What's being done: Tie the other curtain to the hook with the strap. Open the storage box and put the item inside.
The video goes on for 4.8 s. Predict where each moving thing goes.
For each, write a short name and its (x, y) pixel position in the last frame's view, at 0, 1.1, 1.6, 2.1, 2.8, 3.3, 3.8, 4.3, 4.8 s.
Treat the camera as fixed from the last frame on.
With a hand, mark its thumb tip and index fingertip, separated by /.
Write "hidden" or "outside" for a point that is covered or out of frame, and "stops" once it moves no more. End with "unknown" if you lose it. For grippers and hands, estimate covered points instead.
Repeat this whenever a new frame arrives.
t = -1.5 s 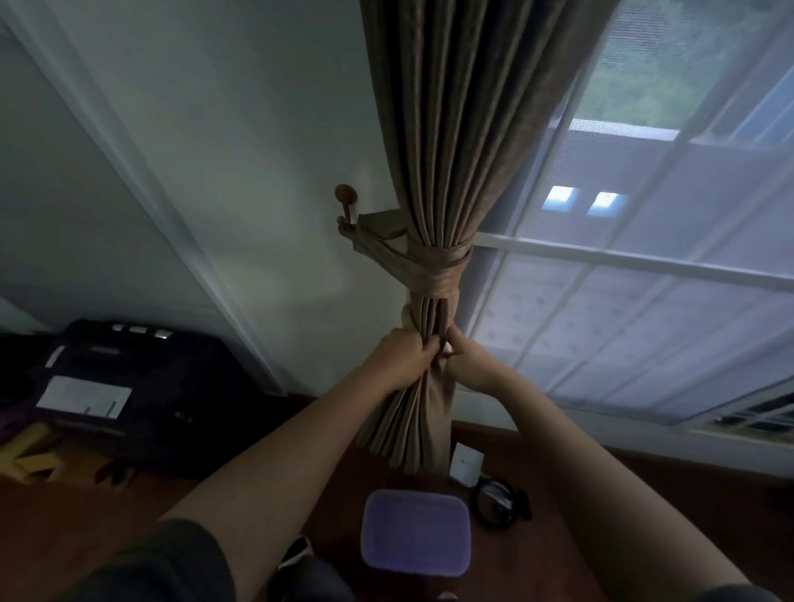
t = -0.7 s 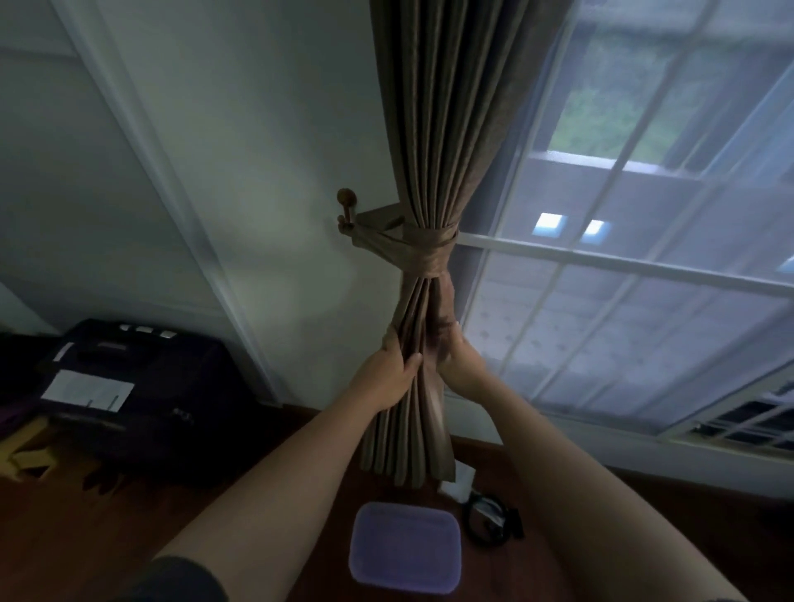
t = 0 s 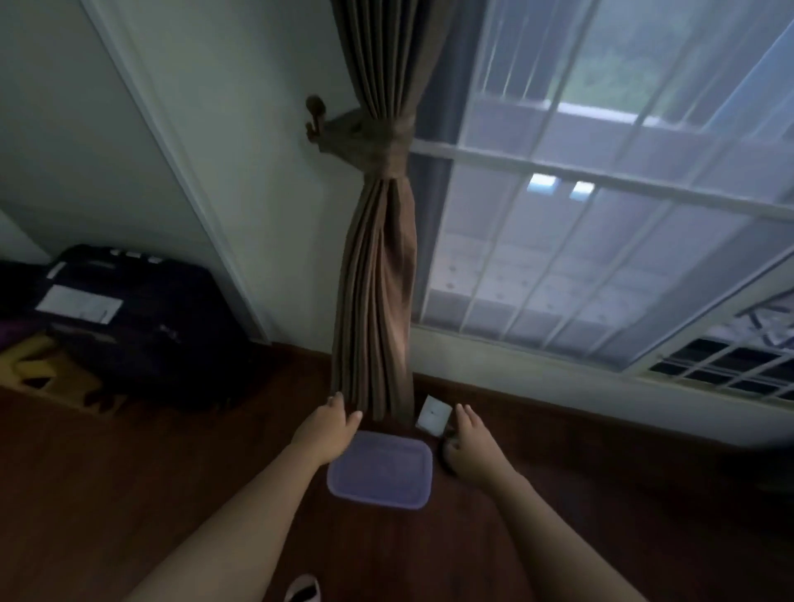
purple plastic storage box: (381, 472) (381, 472) (416, 497) (456, 523) stops
purple plastic lid: (381, 469) (381, 469) (417, 495) (457, 521) stops
left hand: (358, 411)/(339, 389) (346, 462)/(327, 452) (390, 481)/(379, 468) (428, 498)/(414, 472) (443, 486)/(432, 475) (444, 486)/(432, 476) (444, 486)/(429, 476) (447, 487)/(426, 475) (447, 480)/(430, 468)
right hand: (452, 444)/(464, 406) (420, 477)/(439, 461) (464, 499)/(473, 487) (502, 528)/(514, 517) (504, 531)/(514, 517) stops

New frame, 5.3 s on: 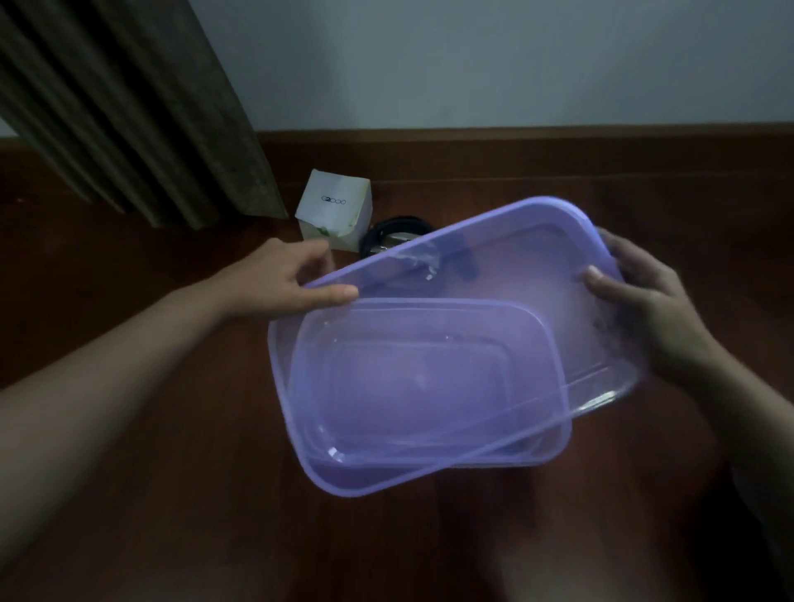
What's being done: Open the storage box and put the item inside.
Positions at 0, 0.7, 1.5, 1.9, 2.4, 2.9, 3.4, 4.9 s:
purple plastic lid: (453, 344) (133, 406) (202, 390) stops
small white G2000 box: (334, 210) (334, 210) (334, 210) (334, 210) (327, 200) (387, 193) (361, 350) (390, 343)
left hand: (362, 293)/(336, 283) (66, 428)/(54, 393) (178, 330)/(161, 305) (315, 246)/(317, 204) (325, 227)/(329, 211) (378, 254)/(389, 229) (345, 401)/(357, 381) (450, 277)/(434, 250)
right hand: (576, 268)/(567, 228) (152, 377)/(160, 322) (228, 314)/(238, 269) (435, 298)/(462, 259) (521, 338)/(523, 297) (517, 334)/(520, 301) (523, 344)/(519, 306) (527, 343)/(518, 305)

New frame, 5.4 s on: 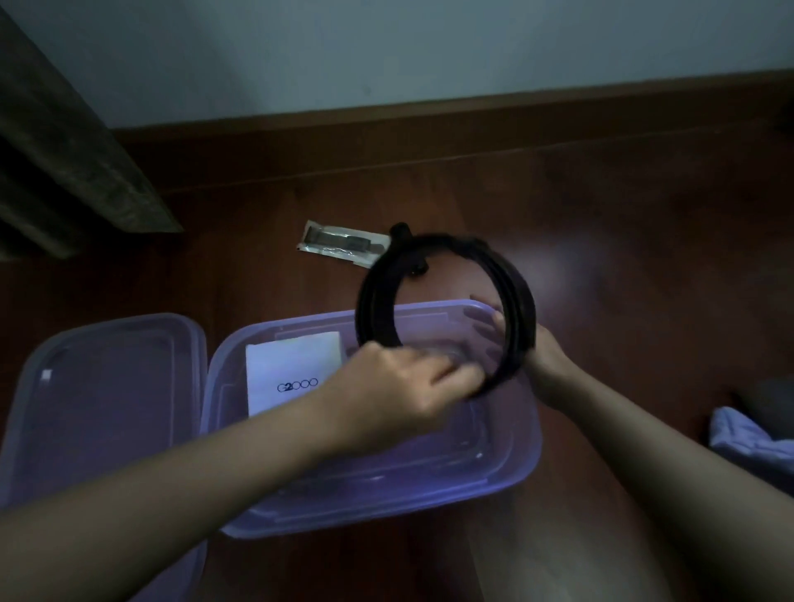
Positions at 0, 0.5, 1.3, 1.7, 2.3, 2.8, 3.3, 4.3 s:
coiled black belt: (445, 317) (420, 390) stops
small black cylinder: (408, 247) (408, 247) (407, 249) (434, 244) (438, 372) (435, 399) (425, 400) (425, 400)
left hand: (440, 395)/(465, 373) (390, 443)/(406, 442) (400, 257)/(424, 244) (413, 260)/(433, 250) (406, 395)/(406, 390) (418, 406)/(454, 382) (344, 394)/(322, 337) (325, 253)/(328, 217)
right hand: (490, 324)/(472, 305) (464, 344)/(466, 301) (466, 351)/(466, 303) stops

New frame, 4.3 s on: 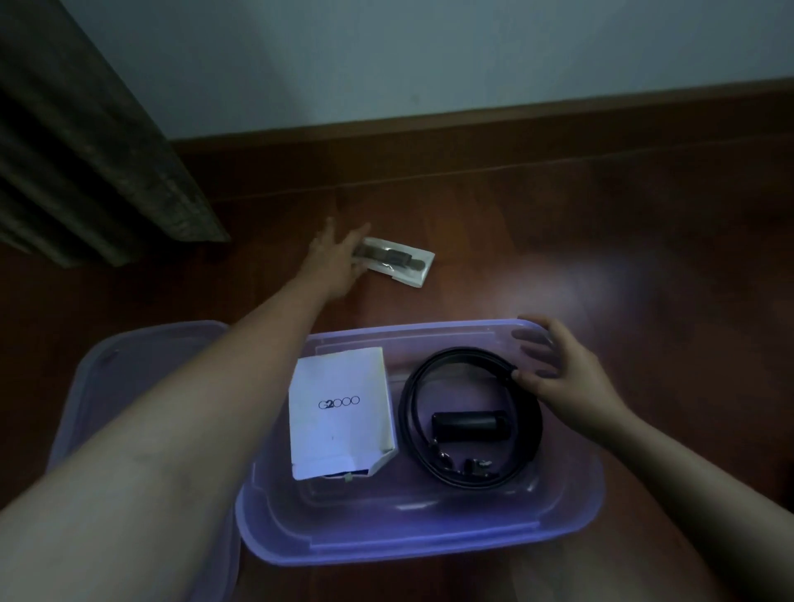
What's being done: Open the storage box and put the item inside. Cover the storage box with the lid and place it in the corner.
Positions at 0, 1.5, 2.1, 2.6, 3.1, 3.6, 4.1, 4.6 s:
purple plastic lid: (136, 447) (136, 447) (136, 447) (136, 447) (157, 481) outside (262, 414) (414, 422)
watch strap in clear packet: (391, 259) (471, 361) (466, 361) (454, 367) stops
left hand: (366, 265)/(371, 228) (435, 386)/(445, 370) (450, 394)/(453, 344) (155, 366)/(137, 349) (60, 483)/(35, 499) outside (175, 343)/(175, 317) (401, 335)/(394, 316)
right hand: (516, 375)/(518, 326) (509, 347)/(510, 336) (493, 370)/(509, 349) (261, 378)/(290, 340) (146, 521)/(169, 429) (13, 435)/(51, 331) (370, 294)/(399, 257) (587, 394)/(602, 404)

